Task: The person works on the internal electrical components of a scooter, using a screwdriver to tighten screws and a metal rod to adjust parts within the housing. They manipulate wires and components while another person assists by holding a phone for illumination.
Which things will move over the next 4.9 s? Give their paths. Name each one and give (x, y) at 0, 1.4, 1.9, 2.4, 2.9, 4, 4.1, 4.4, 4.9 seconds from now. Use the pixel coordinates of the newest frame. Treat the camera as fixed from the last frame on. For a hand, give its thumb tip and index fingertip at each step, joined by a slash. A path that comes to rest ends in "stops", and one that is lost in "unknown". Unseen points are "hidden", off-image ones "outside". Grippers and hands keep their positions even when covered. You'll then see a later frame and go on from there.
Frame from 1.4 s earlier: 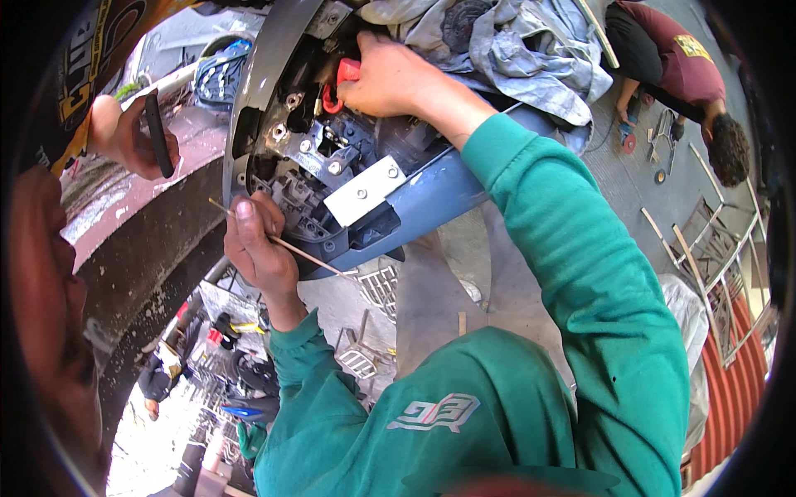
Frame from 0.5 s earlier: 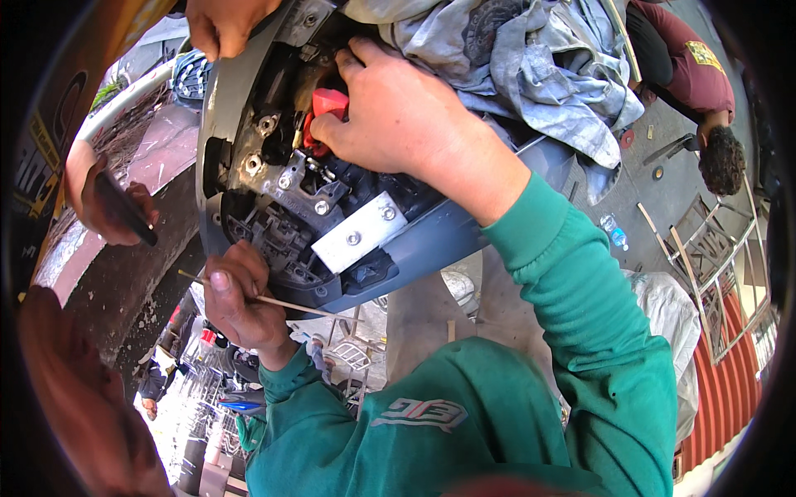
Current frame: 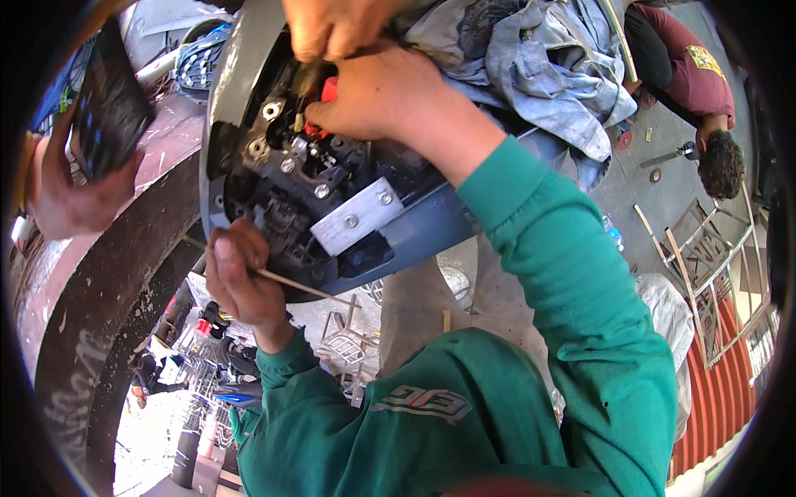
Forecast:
thin metal rod: (274, 276) (274, 275) (292, 283) (269, 295) (238, 308) (215, 314) (215, 314) (200, 280) (220, 307)
left hand: (215, 243)/(247, 260) (208, 242)/(241, 252) (209, 249)/(242, 256) (221, 264)/(253, 262) (189, 285)/(228, 288) (163, 284)/(201, 296) (160, 280)/(199, 291) (166, 236)/(188, 217) (225, 188)/(231, 165)
right hand: (315, 114)/(340, 70) (327, 59)/(344, 44) (318, 58)/(323, 44) (335, 87)/(339, 70) (353, 82)/(344, 57) (327, 106)/(314, 75) (324, 110)/(307, 77) (331, 97)/(323, 77) (328, 70)/(336, 50)

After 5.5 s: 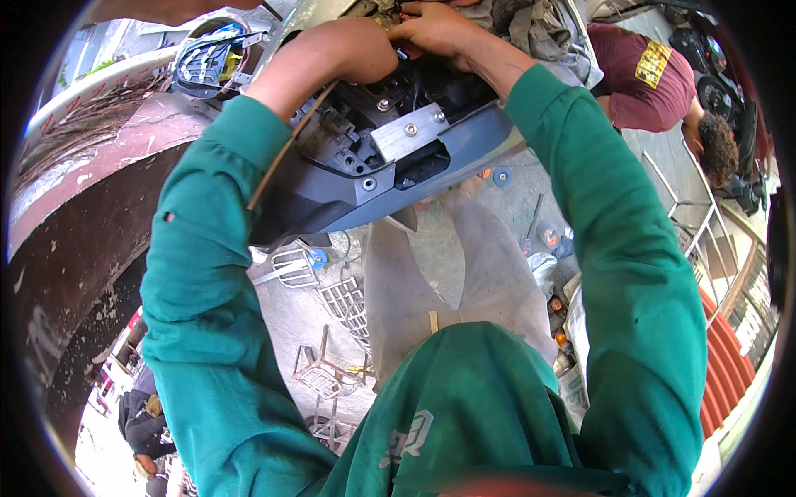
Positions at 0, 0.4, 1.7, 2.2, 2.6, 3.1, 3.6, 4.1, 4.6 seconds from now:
thin metal rod: (302, 123) (330, 121) (400, 116) (402, 100) (390, 107) (387, 117) (394, 128) (292, 255) hidden
left hand: (391, 59)/(360, 57) (389, 62)/(363, 57) (397, 68)/(400, 67) (398, 64)/(398, 61) (390, 69)/(388, 73) (384, 75)/(384, 75) (389, 59)/(377, 67) (235, 131)/(233, 127) (248, 63)/(259, 73)
right hand: (378, 35)/(383, 30) (360, 28)/(362, 39) (389, 25)/(385, 19) (389, 1)/(377, 8) outside outside outside outside outside

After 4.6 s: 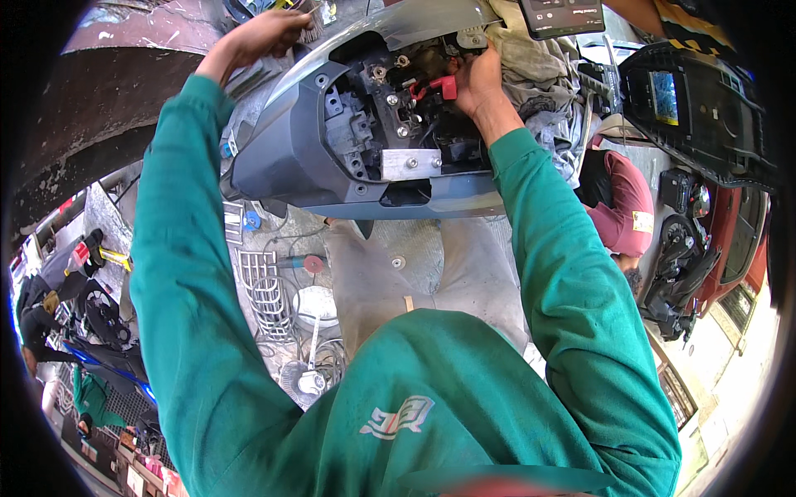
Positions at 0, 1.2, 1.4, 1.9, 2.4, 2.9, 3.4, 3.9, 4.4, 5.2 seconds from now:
left hand: (308, 22)/(310, 35) (403, 100)/(414, 92) (402, 97)/(412, 88) (387, 88)/(391, 77) (410, 76)/(417, 66) (396, 46)/(381, 61) (368, 35)/(360, 48) (344, 26)/(320, 22) (361, 43)/(334, 38) (358, 49)/(338, 38)
right hand: (484, 32)/(457, 27) (482, 25)/(444, 13) (486, 23)/(443, 14) (480, 26)/(441, 14) (478, 29)/(440, 17) (483, 30)/(442, 25) (493, 27)/(440, 21) (484, 28)/(443, 25) (487, 28)/(443, 21) (485, 32)/(442, 28)

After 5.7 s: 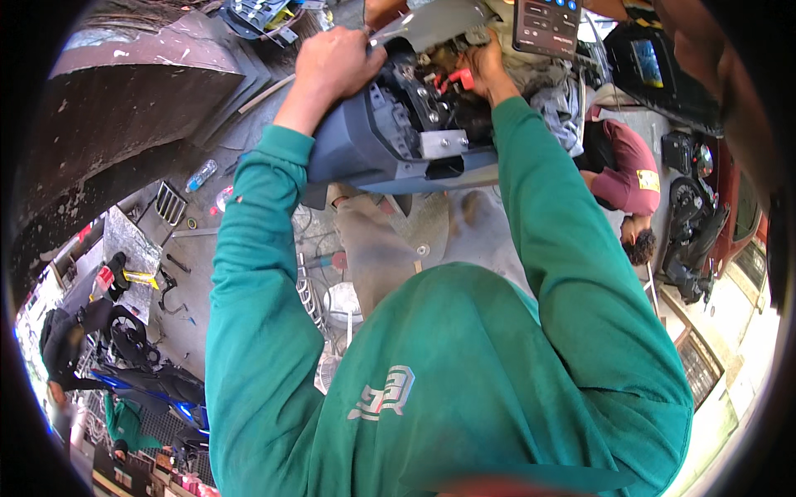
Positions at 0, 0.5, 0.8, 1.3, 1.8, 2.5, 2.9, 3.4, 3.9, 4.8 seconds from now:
thin metal rod: (271, 91) (268, 90) (266, 93) (269, 97) (274, 101) (386, 109) (395, 111) (401, 110) (409, 116) (403, 118)
left hand: (384, 49)/(361, 42) (379, 48)/(350, 42) (378, 48)/(352, 45) (379, 48)/(354, 45) (400, 45)/(379, 33) (455, 85)/(434, 81) (452, 87)/(441, 85) (453, 91)/(446, 89) stops

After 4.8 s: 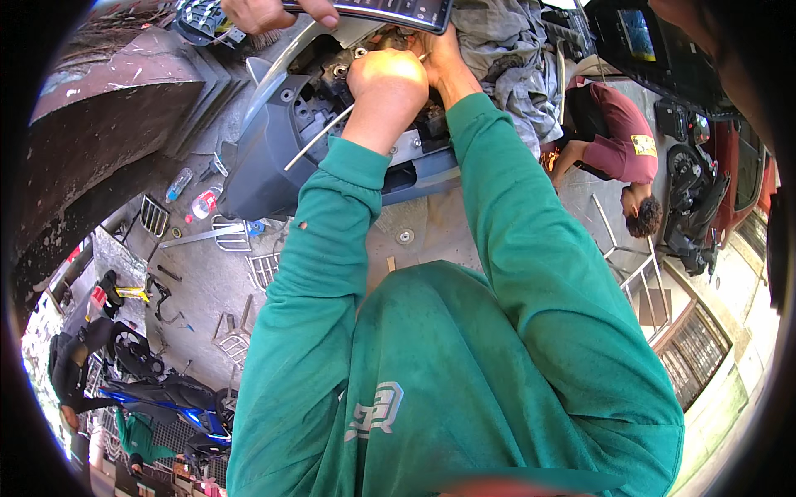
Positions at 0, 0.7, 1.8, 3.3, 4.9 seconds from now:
thin metal rod: (347, 112) (337, 114) (322, 100) (273, 62) hidden
left hand: (406, 78)/(402, 75) (408, 77)/(399, 74) (314, 131)/(308, 128) (260, 71)/(240, 74) (272, 46)/(291, 29)
right hand: (442, 3)/(396, 8) (441, 1)/(394, 18) (444, 9)/(407, 21) outside/(380, 6) outside/(382, 2)

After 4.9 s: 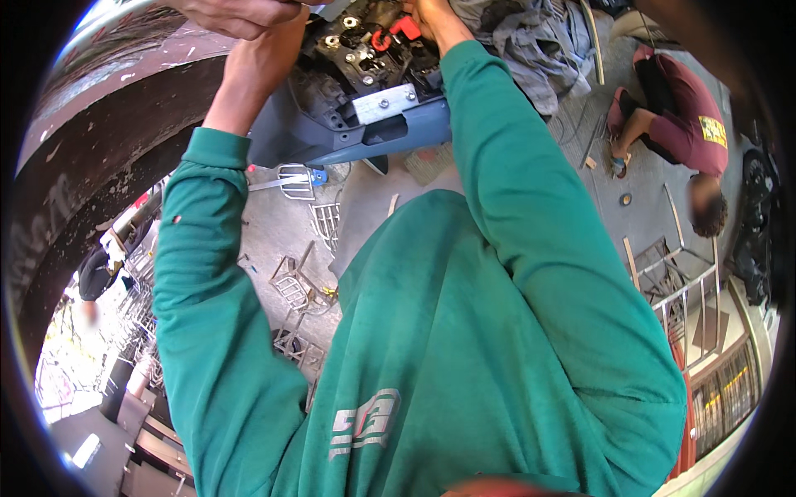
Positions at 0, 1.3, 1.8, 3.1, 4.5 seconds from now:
left hand: (285, 29)/(299, 13) (301, 25)/(288, 26) (251, 42)/(264, 21) (242, 47)/(269, 28) (270, 44)/(276, 35)

